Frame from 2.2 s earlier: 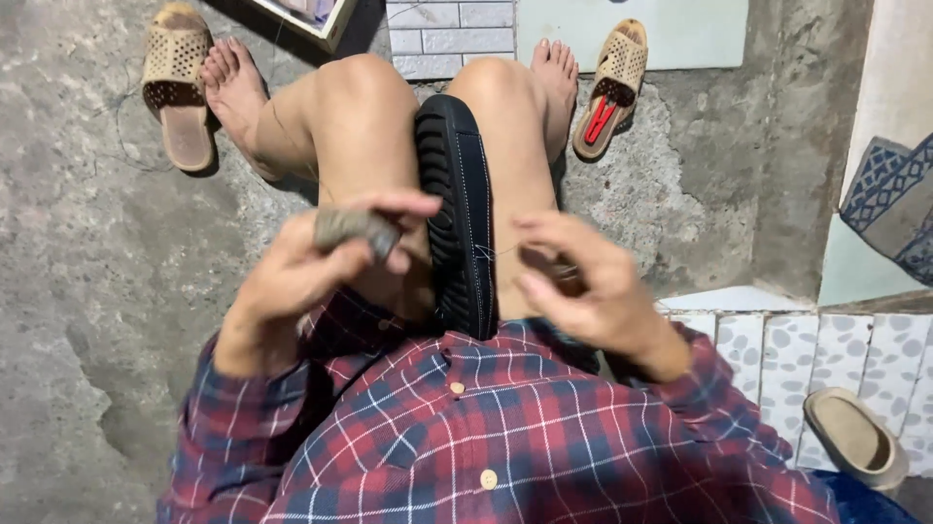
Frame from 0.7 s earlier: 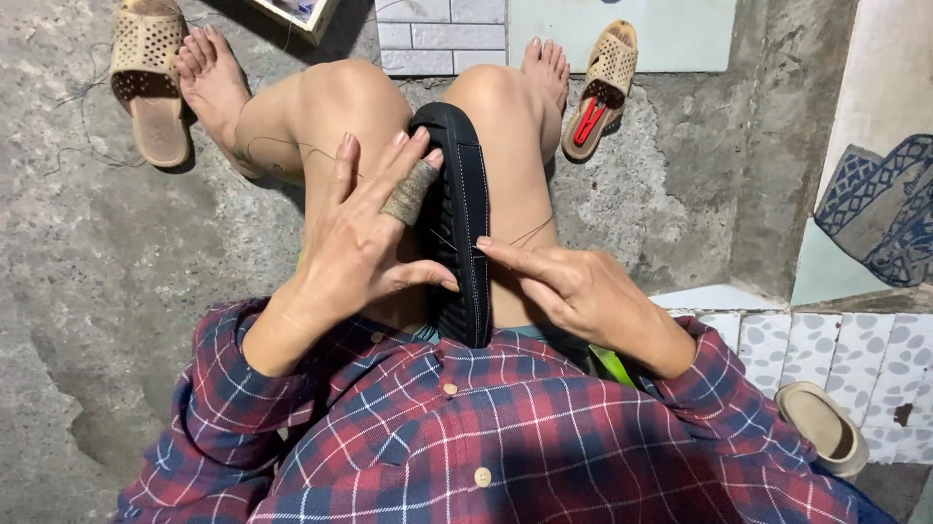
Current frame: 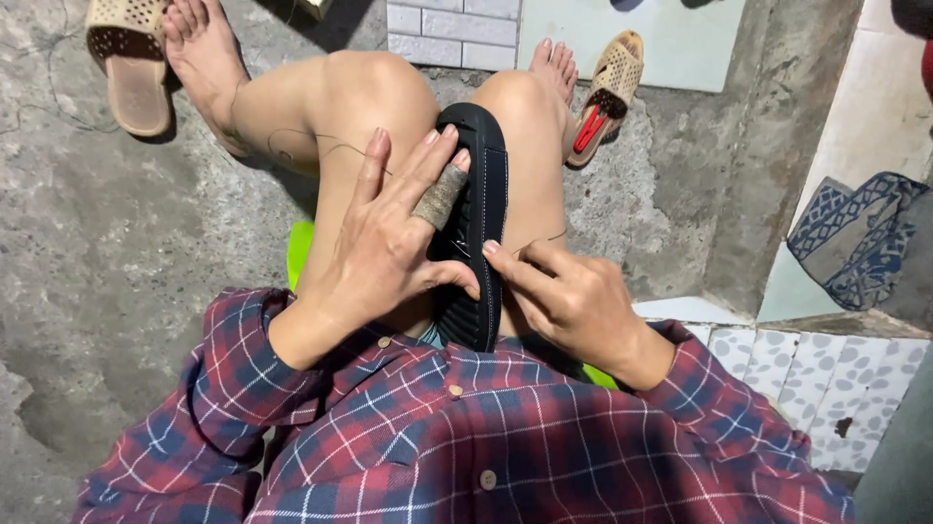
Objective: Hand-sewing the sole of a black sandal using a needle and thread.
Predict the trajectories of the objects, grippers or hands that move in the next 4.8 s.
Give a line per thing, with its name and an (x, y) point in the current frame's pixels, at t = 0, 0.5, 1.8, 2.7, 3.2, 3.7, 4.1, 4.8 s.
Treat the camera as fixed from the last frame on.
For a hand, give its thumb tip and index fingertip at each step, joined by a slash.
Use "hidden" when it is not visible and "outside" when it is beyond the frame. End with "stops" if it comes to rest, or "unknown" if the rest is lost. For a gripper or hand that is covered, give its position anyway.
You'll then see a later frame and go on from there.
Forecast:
wooden-handled sewing awl: (499, 258) (501, 270) (512, 268) (529, 279) (527, 311) (583, 303) (549, 267) (510, 278)
dark sewing thread: (542, 240) (447, 271) (470, 261) (489, 253) (485, 257) (511, 275) (487, 257) (465, 251)
left hand: (486, 290)/(406, 254) (408, 313)/(391, 320) (466, 278)/(457, 252) (389, 192)/(341, 224) (389, 214)/(326, 244) (408, 296)/(426, 288) (516, 61)/(510, 85) (517, 101)/(497, 130)
right hand: (513, 272)/(487, 248) (516, 285)/(486, 263) (550, 297)/(512, 267) (546, 296)/(529, 288) (551, 321)/(526, 313) (550, 303)/(565, 269) (513, 295)/(512, 294) (476, 290)/(488, 255)

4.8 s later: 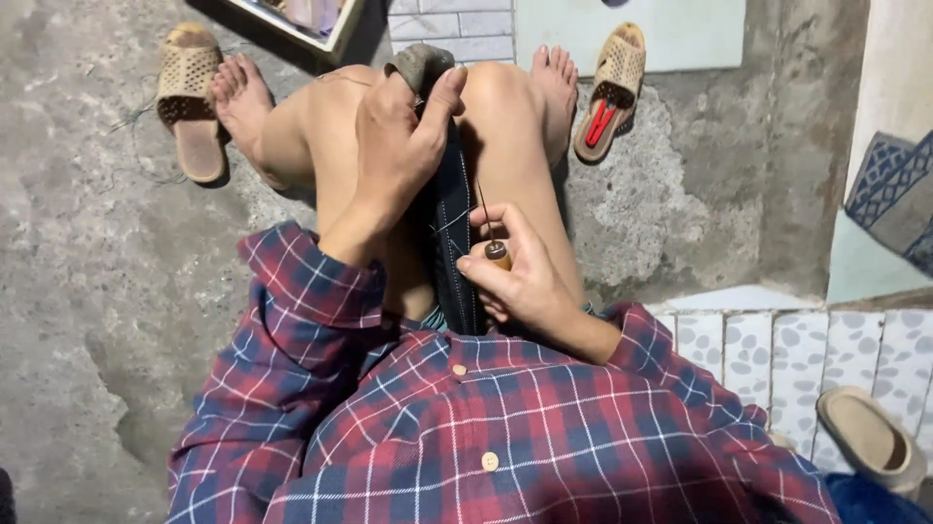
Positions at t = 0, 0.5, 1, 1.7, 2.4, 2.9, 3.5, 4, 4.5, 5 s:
black sandal: (453, 226) (453, 226) (453, 226) (453, 226) (453, 226) (463, 211) (465, 212) (457, 207) stops
wooden-handled sewing awl: (494, 247) (488, 286) (526, 252) (521, 226) (537, 211) (498, 228) (495, 231) (484, 225) stops
dark sewing thread: (455, 230) (452, 248) (474, 239) (490, 247) (480, 215) (534, 187) (534, 187) (534, 187) (534, 187) (472, 223)
left hand: (459, 73)/(455, 107) (453, 123)/(457, 149) (294, 142)/(312, 166) (376, 131)/(416, 162) (377, 22)/(399, 72) (444, 258)/(398, 163) (457, 271)/(398, 236) (466, 266)/(435, 138) (409, 251)/(397, 199) (420, 235)/(434, 222)
right hand: (461, 260)/(473, 228) (450, 298)/(464, 262) (483, 271)/(482, 262) (488, 253)/(482, 246) (506, 222)/(503, 216) (527, 251)/(485, 223) (536, 247)/(484, 223) (514, 242)/(474, 219) (501, 241)/(469, 220) (504, 241)/(464, 224)

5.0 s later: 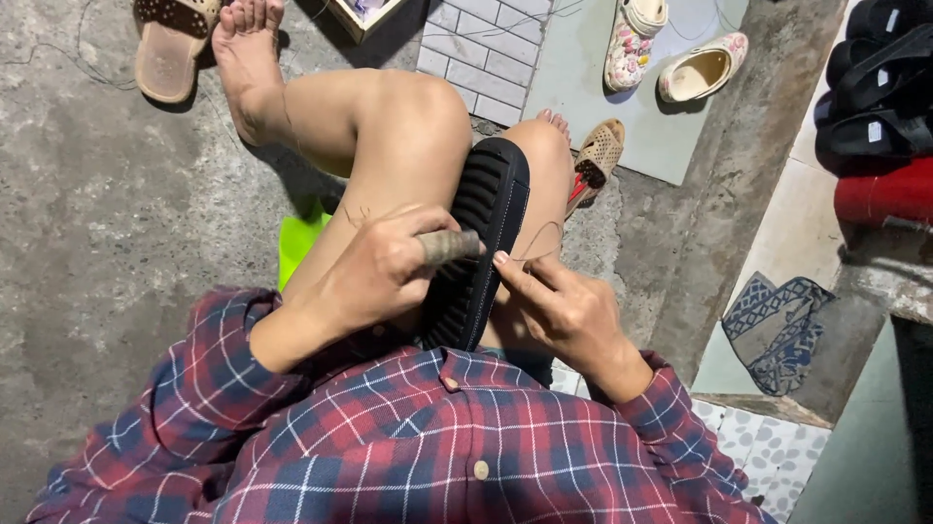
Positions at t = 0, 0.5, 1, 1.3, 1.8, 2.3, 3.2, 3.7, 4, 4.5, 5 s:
wooden-handled sewing awl: (510, 269) (566, 276) (540, 314) (551, 290) (517, 297) (510, 288) (518, 307) (592, 317) (531, 293) (541, 255) (578, 239)
dark sewing thread: (475, 255) (498, 264) (500, 259) (524, 251) (514, 255) (503, 256) (488, 267) (499, 265) (490, 274) (490, 264) (499, 258)
left hand: (455, 261)/(475, 254) (465, 260)/(439, 249) (397, 186)/(390, 170) (499, 267)/(514, 237) (483, 290)/(493, 285) (481, 293)/(487, 288) (479, 295)/(487, 287) (461, 293)/(415, 292) (464, 233)/(467, 263) (572, 84)/(549, 126) (414, 42)/(384, 69)
right hand: (520, 287)/(493, 262) (592, 316)/(550, 276) (544, 324)/(522, 302) (560, 308)/(543, 286) (526, 314)/(512, 298) (517, 306)/(505, 289) (531, 320)/(516, 311) (557, 308)/(585, 277) (505, 299)/(502, 294) (502, 274)/(505, 273) (569, 252)/(568, 215)

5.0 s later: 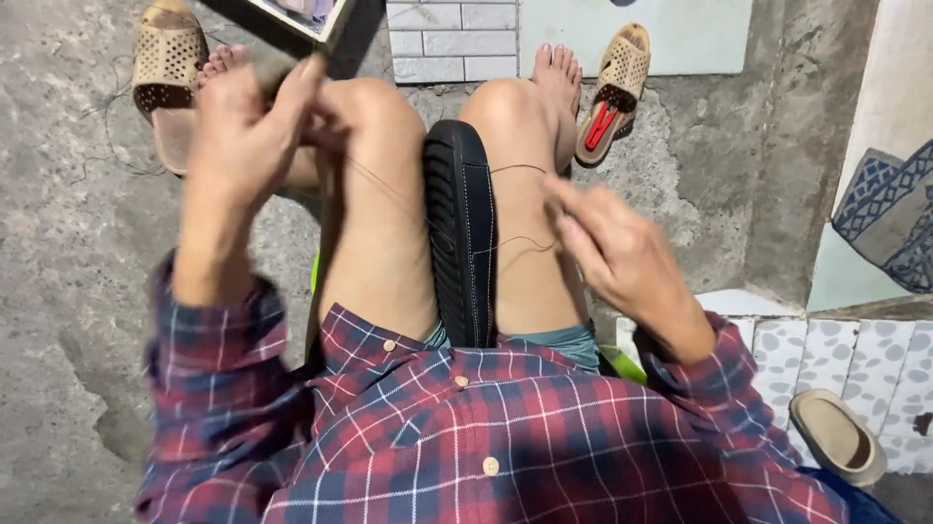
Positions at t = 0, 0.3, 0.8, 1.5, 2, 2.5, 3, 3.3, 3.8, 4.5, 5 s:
wooden-handled sewing awl: (561, 208) (502, 260) (500, 257) (489, 244) (493, 254) (494, 254) (569, 272) (547, 280) (529, 271) (518, 280) (527, 283)
dark sewing thread: (488, 249) (513, 175) (513, 175) (513, 175) (445, 264) (454, 253) (505, 244) (497, 252) (490, 249) stops
left hand: (314, 68)/(300, 105) (409, 233)/(374, 128) (465, 294)/(393, 251) (479, 281)/(406, 244) (427, 292)/(445, 278) (449, 261)/(440, 243) (415, 239)/(426, 206) (458, 249)/(416, 256) (458, 284)/(452, 293) (439, 298)/(425, 312) (439, 301)/(426, 309)
right hand: (556, 225)/(543, 185) (529, 278)/(491, 242) (520, 281)/(486, 244) (506, 256)/(475, 236) (500, 269)/(475, 250) (501, 266)/(473, 246) (596, 298)/(550, 265) (546, 293)/(518, 268) (533, 287)/(523, 265) (525, 297)/(509, 285) (538, 302)/(528, 292)

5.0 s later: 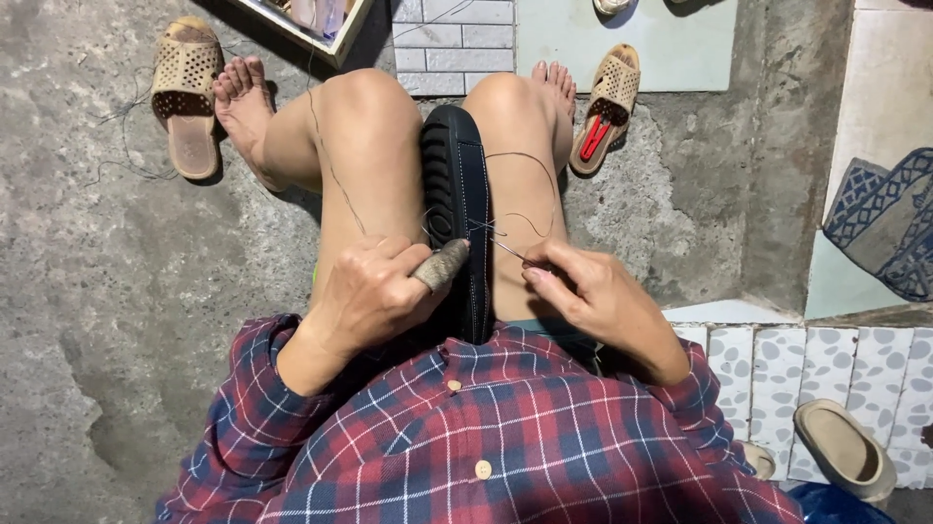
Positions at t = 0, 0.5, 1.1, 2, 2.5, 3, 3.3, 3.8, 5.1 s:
wooden-handled sewing awl: (522, 258) (522, 251) (517, 251) (515, 253) (519, 252) (523, 250) (532, 215) (514, 217) (485, 209)
dark sewing thread: (483, 226) (484, 227) (484, 227) (481, 227) (489, 231) (478, 228) (475, 230) (423, 191) (289, 104)
left hand: (436, 269)/(424, 279) (448, 248)/(429, 265) (442, 245)/(426, 261) (437, 233)/(416, 254) (406, 249)/(342, 270) (396, 165)/(422, 199) outside/(442, 40) (311, 37)/(273, 71) (475, 238)/(402, 206)
right hand: (532, 275)/(523, 267) (529, 265)/(524, 260) (521, 263)/(519, 258) (521, 264)/(516, 259) (815, 314)/(832, 304) (504, 256)/(503, 251) (495, 250)/(497, 248) (526, 229)/(500, 190) (503, 220)/(474, 201)

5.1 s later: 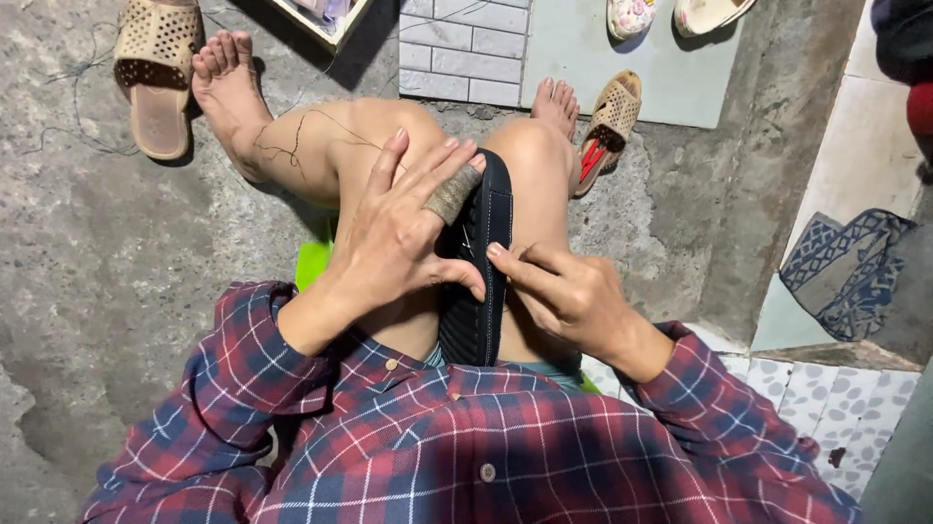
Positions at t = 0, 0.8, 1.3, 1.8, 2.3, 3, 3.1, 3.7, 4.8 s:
wooden-handled sewing awl: (503, 263) (509, 277) (562, 275) (549, 302) (518, 298) (730, 349) (651, 336) (554, 266) (518, 272)
dark sewing thread: (306, 134) (472, 272) (512, 273) (523, 281) (514, 283) (514, 293) (502, 276) (508, 286) (344, 175)
left hand: (492, 296)/(417, 251) (455, 280)/(462, 275) (471, 268)/(447, 256) (493, 275)/(470, 268) (486, 305)/(462, 311) (421, 302)/(362, 313) (427, 311)/(386, 320) (508, 53)/(503, 111) (479, 300)/(419, 252)
right hand: (518, 276)/(494, 256) (513, 292)/(491, 268) (593, 313)/(552, 283) (559, 317)/(534, 302) (533, 315)/(516, 304) (730, 348)/(723, 322) (620, 336)/(632, 301) (511, 289)/(512, 288) (539, 288)/(508, 254)

